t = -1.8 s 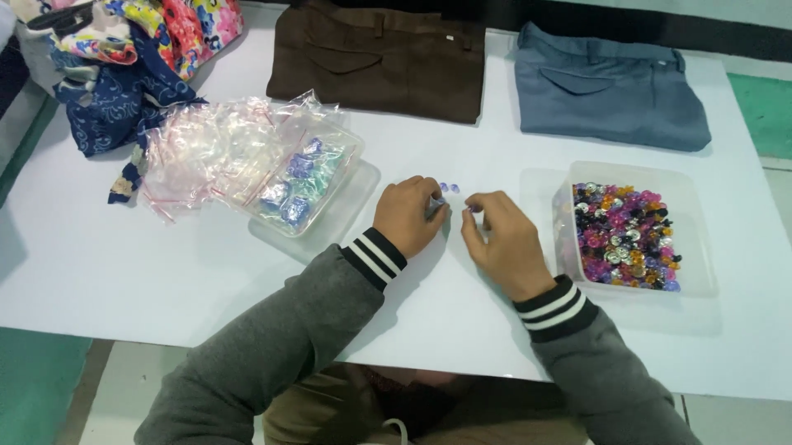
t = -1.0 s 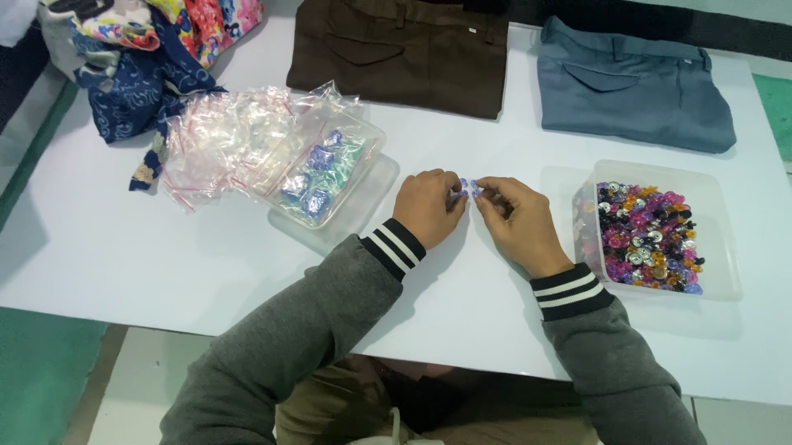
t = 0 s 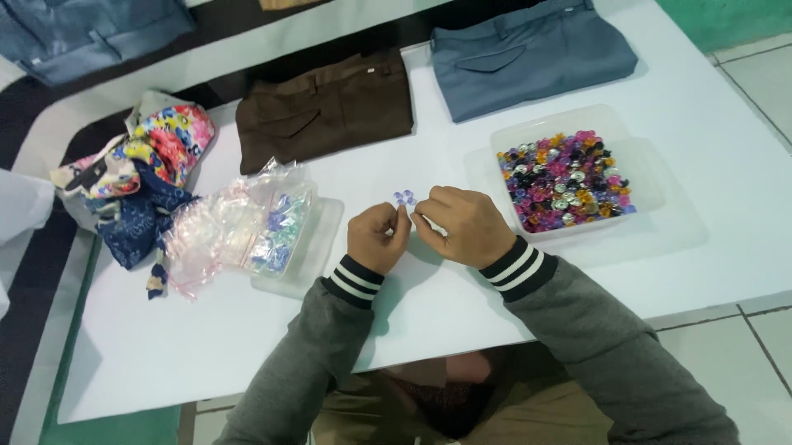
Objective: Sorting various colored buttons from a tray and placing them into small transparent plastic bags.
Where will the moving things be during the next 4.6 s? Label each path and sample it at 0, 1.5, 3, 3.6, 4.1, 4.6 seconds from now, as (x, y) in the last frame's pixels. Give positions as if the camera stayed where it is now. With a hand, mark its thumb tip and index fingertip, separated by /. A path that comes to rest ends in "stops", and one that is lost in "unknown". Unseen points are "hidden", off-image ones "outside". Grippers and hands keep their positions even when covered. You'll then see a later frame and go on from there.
purple translucent button: hidden hidden hidden hidden (482, 159) (433, 190)
left hand: (401, 207)/(396, 233) (550, 171)/(557, 156) (500, 161)/(508, 153) (502, 158)/(510, 172) (489, 161)/(492, 149) (443, 190)/(447, 187)
right hand: (416, 214)/(419, 214) (675, 163)/(644, 173) (537, 154)/(538, 126) (534, 152)/(529, 142) (541, 150)/(542, 142) (551, 140)/(551, 141)

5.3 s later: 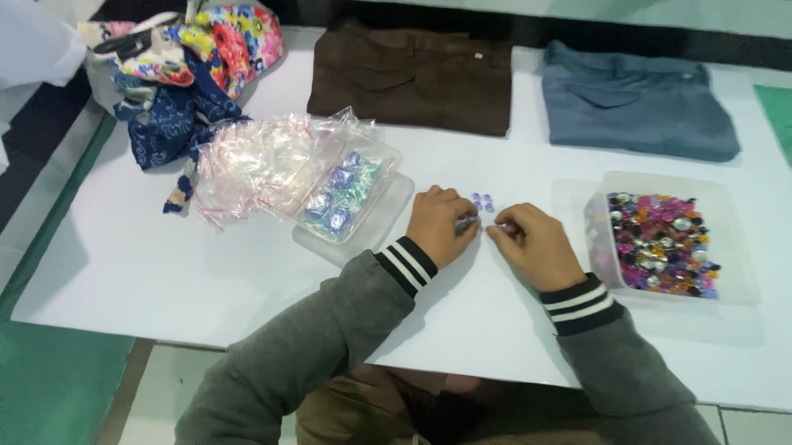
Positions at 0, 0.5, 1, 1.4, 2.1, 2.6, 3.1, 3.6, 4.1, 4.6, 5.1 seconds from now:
left hand: (475, 224)/(473, 216) (477, 225)/(477, 216) (470, 218)/(473, 206) (474, 221)/(471, 209) (481, 224)/(475, 203) (483, 216)/(476, 203) (558, 264)/(545, 272) (601, 439)/(608, 442) (670, 237)/(673, 245) (670, 266)/(675, 265) (664, 248)/(676, 242)
right hand: (497, 226)/(500, 220) (493, 220)/(494, 213) (500, 216)/(499, 210) (494, 222)/(496, 215) (491, 222)/(498, 205) (492, 222)/(495, 215) (501, 213)/(500, 204) (499, 212)/(501, 209) (534, 203)/(520, 200) (473, 236)/(494, 245) (509, 219)/(519, 239)

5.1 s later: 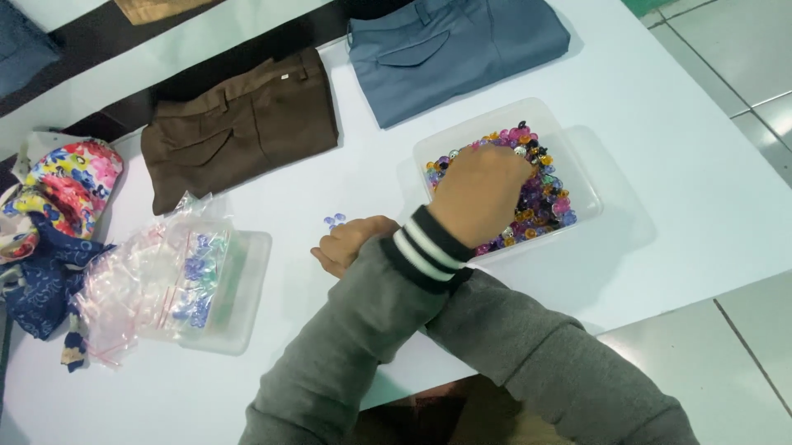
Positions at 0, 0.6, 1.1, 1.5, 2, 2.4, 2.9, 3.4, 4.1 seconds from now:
left hand: (505, 187)/(515, 174) (414, 156)/(428, 112) (457, 177)/(465, 188) (438, 173)/(458, 169) (448, 167)/(465, 176) (487, 144)/(491, 126) (461, 153)/(467, 142) (445, 163)/(455, 159) (450, 161)/(453, 150)
right hand: (320, 245)/(346, 256) (442, 166)/(454, 145) (515, 161)/(510, 173) (481, 170)/(492, 169) (505, 132)/(502, 127) (502, 108)/(492, 95) (495, 168)/(491, 166) (505, 161)/(491, 156) (489, 155)/(476, 151)

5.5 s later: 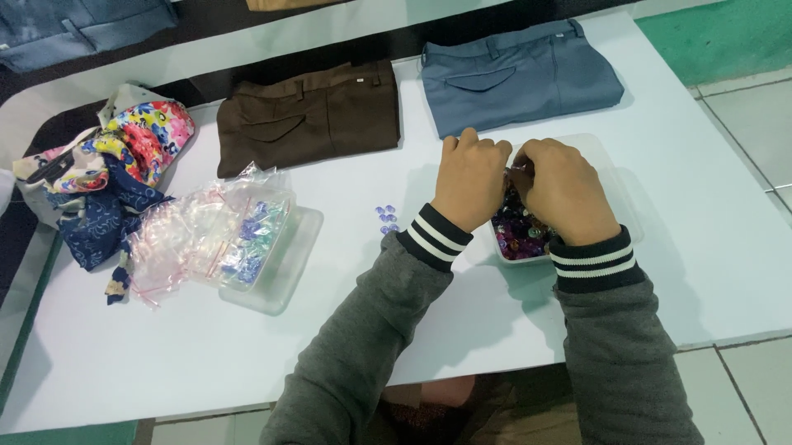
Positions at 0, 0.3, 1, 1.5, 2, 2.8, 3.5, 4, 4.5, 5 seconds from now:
purple translucent button: (390, 209) (390, 209) (390, 209) (390, 209) (390, 209) (384, 211) (371, 224) hidden hidden hidden
left hand: (490, 172)/(499, 161) (493, 171)/(497, 153) (372, 254)/(368, 247) (372, 253)/(373, 243) (373, 251)/(375, 241) (365, 241)/(370, 219) (362, 232)/(364, 224) (365, 219)/(366, 222) outside outside
right hand: (531, 182)/(521, 169) (506, 157)/(519, 150) (383, 244)/(392, 240) (383, 250)/(393, 241) (388, 245)/(390, 238) (386, 236)/(381, 219) (385, 238)/(379, 208) (251, 263)/(250, 257) (110, 306)/(83, 295) (145, 293)/(157, 305)

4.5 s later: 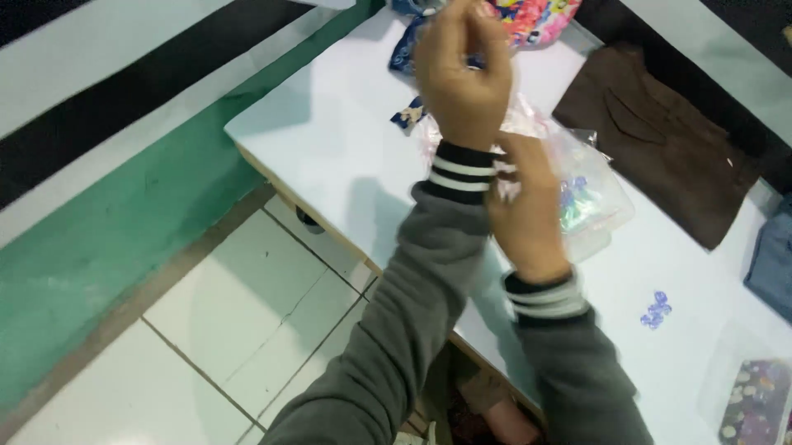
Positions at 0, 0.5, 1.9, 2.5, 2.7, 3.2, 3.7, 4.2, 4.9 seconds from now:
left hand: (489, 19)/(493, 20) (491, 18)/(496, 8) (758, 244)/(768, 243) (773, 270)/(773, 272) (774, 268)/(772, 272) (784, 276)/(768, 279) (774, 277)/(757, 279) (766, 272)/(759, 272) (775, 271)/(766, 274)
right hand: (497, 167)/(492, 136) (466, 156)/(469, 179) (760, 266)/(788, 253) (766, 272)/(764, 262) (766, 275)/(772, 267) (762, 276)/(752, 275) (770, 278)/(754, 280) (773, 279)/(776, 271) (782, 276)/outside

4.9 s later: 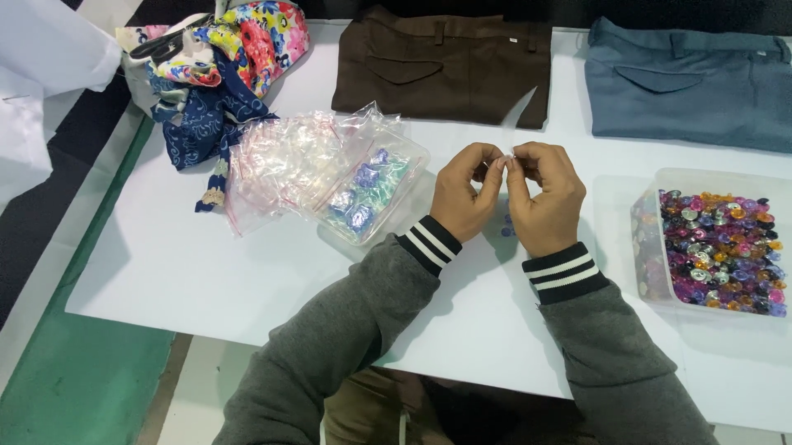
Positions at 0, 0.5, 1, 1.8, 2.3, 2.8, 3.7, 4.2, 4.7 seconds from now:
small clear zip bag: (517, 116) (491, 142) (504, 156) (560, 99) (560, 99) (560, 99) (507, 125) (489, 133) (506, 110)
left hand: (503, 158)/(505, 162) (498, 158)/(504, 161) (504, 168)/(505, 172) (512, 182)/(508, 185) (496, 170)/(496, 175) (505, 171)/(505, 177) (469, 141)/(492, 158) (476, 141)/(490, 160) (492, 153)/(492, 158)
right hand: (516, 156)/(517, 147) (506, 160)/(501, 150) (521, 160)/(513, 157) (515, 161)/(509, 156) (560, 144)/(556, 142) (567, 135)/(576, 105) (524, 126)/(510, 116) (514, 135)/(494, 123) (495, 156)/(487, 134)

